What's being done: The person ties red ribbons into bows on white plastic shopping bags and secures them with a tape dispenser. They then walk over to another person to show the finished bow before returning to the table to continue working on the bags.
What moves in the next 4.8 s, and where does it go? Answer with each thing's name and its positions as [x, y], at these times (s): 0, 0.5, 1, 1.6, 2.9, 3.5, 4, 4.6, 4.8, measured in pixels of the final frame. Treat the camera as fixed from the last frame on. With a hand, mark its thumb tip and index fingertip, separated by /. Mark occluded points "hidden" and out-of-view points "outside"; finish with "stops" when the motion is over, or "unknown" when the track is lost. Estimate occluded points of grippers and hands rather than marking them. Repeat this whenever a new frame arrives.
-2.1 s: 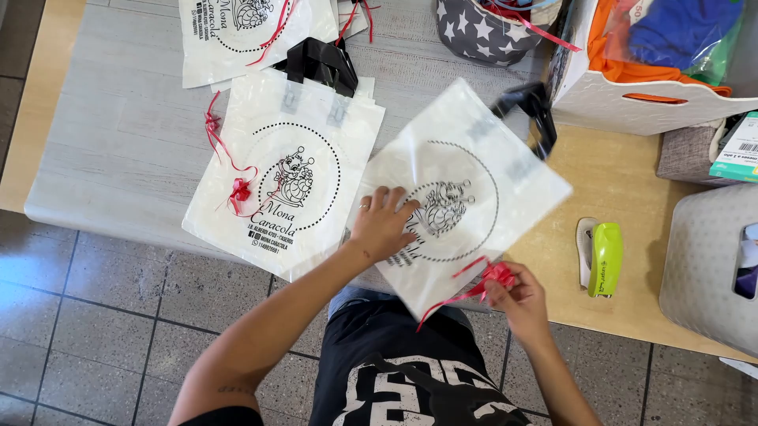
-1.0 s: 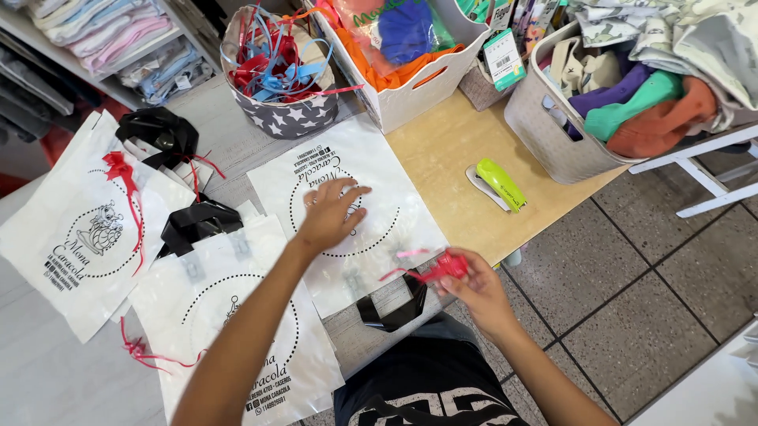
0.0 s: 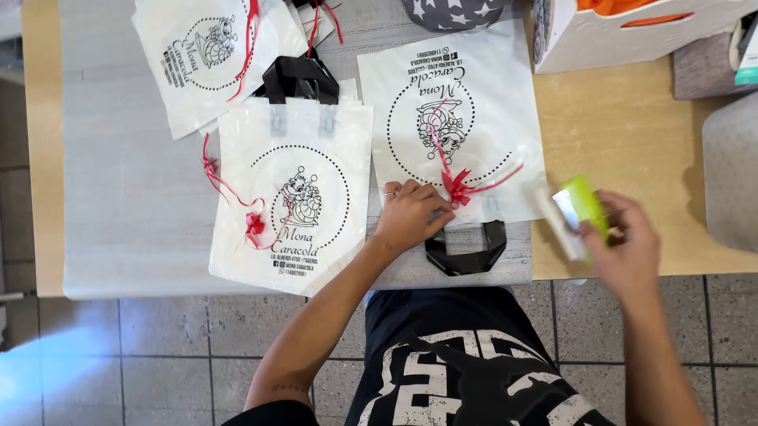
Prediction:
white printed plastic bag with black handles: [452, 130] [471, 133] [471, 131] [514, 167] [502, 177] [500, 189] [488, 188] [481, 184] [481, 184]
red ribbon bow: [456, 188] [456, 188] [456, 188] [456, 188] [456, 188] [456, 188] [456, 188] [409, 106] [418, 109]
lime green stapler: [578, 215] [524, 235] [529, 238] [644, 233] [641, 225] stops
red ribbon bow: [255, 225] [255, 225] [255, 225] [255, 225] [253, 233] [237, 243] [208, 191] [211, 198] [211, 198]
left hand: [452, 213]/[447, 210] [474, 216]/[470, 210] [480, 229]/[484, 205] [445, 160]/[452, 153] [258, 221]/[224, 199] [223, 216]/[194, 190] [220, 175]/[197, 154] [409, 121]/[414, 94] [423, 119]/[424, 104]
right hand: [584, 226]/[598, 194] [523, 249]/[526, 216] [523, 252]/[539, 224] [635, 246]/[663, 222] [482, 208]/[472, 182] [414, 241]/[433, 203] [420, 251]/[434, 215] [463, 261]/[485, 222] [500, 257]/[527, 223]

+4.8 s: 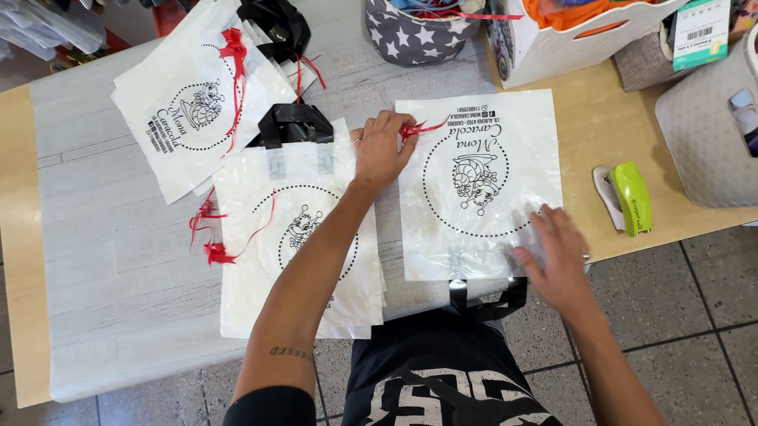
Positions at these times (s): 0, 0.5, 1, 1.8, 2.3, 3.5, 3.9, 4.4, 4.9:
white printed plastic bag with black handles: [480, 186] [480, 181] [484, 172] [484, 175] [481, 176] [476, 177] [455, 172] stops
red ribbon bow: [409, 130] [421, 124] [421, 124] [421, 124] [421, 124] [452, 159] [436, 182] [457, 187] [460, 190]
lime green stapler: [628, 198] [627, 199] [627, 197] [552, 288] [531, 265] [501, 250] [512, 233] [504, 239] [509, 247]
left hand: [413, 139]/[412, 126] [484, 272]/[484, 249] [487, 226]/[482, 225] [497, 252]/[491, 238] [492, 263]/[496, 244] [447, 169]/[443, 159] [428, 190]/[426, 181] [448, 193]/[431, 209] [453, 199]/[429, 221]
right hand: [514, 251]/[530, 215] [626, 210]/[649, 183] [623, 207]/[647, 183] [561, 305]/[553, 259] [529, 278]/[539, 246] [495, 270]/[508, 241] [506, 254]/[516, 223] [495, 227]/[501, 203] [476, 195]/[472, 193]

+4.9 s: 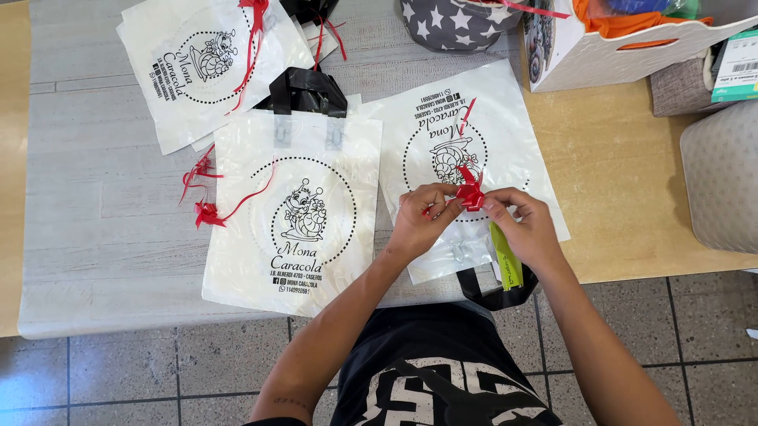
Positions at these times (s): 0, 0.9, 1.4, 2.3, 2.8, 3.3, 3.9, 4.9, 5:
red ribbon bow: [470, 194] [516, 194] [502, 222] [475, 207] [474, 180] [482, 180] [483, 169] [487, 182] [485, 184]
left hand: [461, 202]/[432, 221] [409, 147]/[387, 166] [501, 241]/[510, 212] [467, 215]/[464, 199] [453, 202]/[448, 188] [427, 174]/[425, 150] [473, 186]/[461, 175] [481, 185]/[475, 169] [484, 189]/[477, 172]
right hand: [484, 202]/[481, 199] [511, 209]/[502, 205] [501, 235]/[503, 239] [487, 222]/[485, 213] [491, 193]/[489, 182] [491, 182]/[488, 177] [495, 188]/[502, 180] [508, 182]/[505, 165] [499, 183]/[496, 168]

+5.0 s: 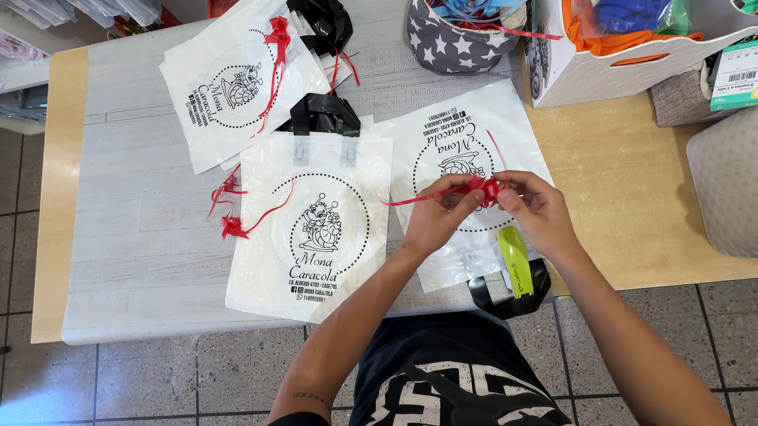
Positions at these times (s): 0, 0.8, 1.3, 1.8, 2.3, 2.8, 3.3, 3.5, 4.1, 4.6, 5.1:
red ribbon bow: [486, 191] [485, 183] [494, 193] [491, 199] [482, 209] [491, 214] [484, 201] [479, 204] [490, 221] [487, 225] [490, 231]
left hand: [486, 195]/[479, 181] [480, 193]/[469, 183] [486, 199]/[476, 191] [481, 195]/[475, 185] [480, 194]/[472, 183] [486, 199]/[483, 188] [466, 196]/[460, 186] [463, 206]/[452, 192] [457, 211]/[466, 197] [490, 236]/[498, 215] [496, 242]/[493, 227]
right hand: [500, 191]/[498, 176] [517, 200]/[491, 206] [511, 185]/[513, 184] [523, 182]/[503, 173] [493, 216]/[493, 203] [503, 194]/[490, 181] [506, 192]/[510, 176] [503, 201]/[502, 188] [502, 212]/[497, 201] [506, 241]/[519, 212] [511, 266]/[517, 236]

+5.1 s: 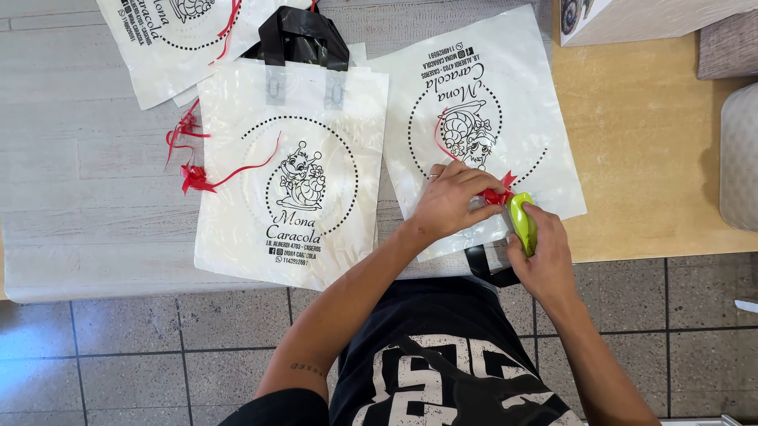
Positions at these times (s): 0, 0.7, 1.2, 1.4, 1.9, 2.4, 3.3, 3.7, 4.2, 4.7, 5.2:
red ribbon bow: [496, 195] [493, 198] [496, 196] [495, 195] [497, 195] [499, 191] [505, 192] [519, 181] [526, 174] [521, 184] [519, 194]
left hand: [501, 208]/[499, 191] [489, 210]/[490, 192] [485, 201]/[489, 191] [485, 197]/[485, 190] [487, 205]/[487, 188] [484, 194]/[502, 183] [491, 201]/[484, 206] [491, 199]/[489, 202] [492, 192]/[484, 190] [483, 196]/[482, 192] [500, 195]/[515, 159]
right hand: [514, 235]/[526, 203] [510, 240]/[517, 212] [511, 240]/[518, 212] [510, 241]/[517, 213] [510, 241]/[516, 214] [529, 207]/[532, 180] [530, 188]/[538, 176] [547, 180]/[557, 173] [554, 177]/[567, 171] [560, 175]/[574, 167] [550, 182]/[560, 172]

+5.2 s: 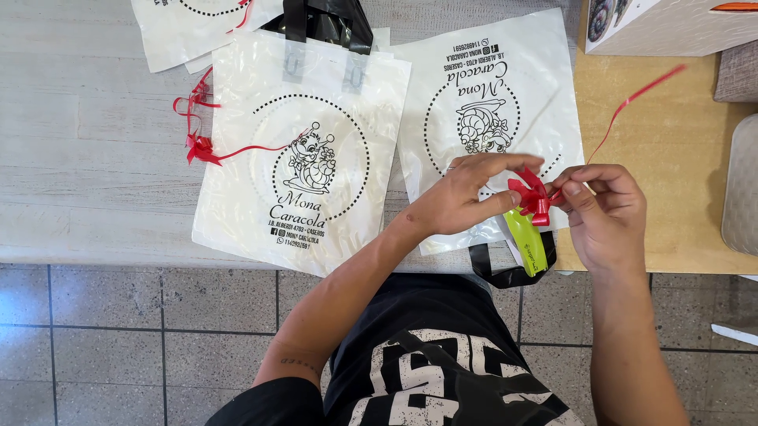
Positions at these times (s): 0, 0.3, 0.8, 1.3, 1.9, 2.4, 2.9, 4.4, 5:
red ribbon bow: [533, 198] [535, 194] [552, 182] [544, 176] [494, 182] [505, 186] [498, 186] [515, 186] [499, 199]
left hand: [519, 195]/[539, 160] [521, 189]/[523, 183] [517, 194]/[516, 191] [504, 183]/[510, 184] [467, 166]/[474, 149] [507, 188]/[511, 169] [505, 194]/[504, 176] [524, 194]/[525, 173] [499, 199]/[500, 194]
right hand: [567, 188]/[578, 179] [569, 187]/[579, 176] [588, 182]/[589, 168] [561, 183]/[575, 163] [739, 175]/[752, 151] unknown

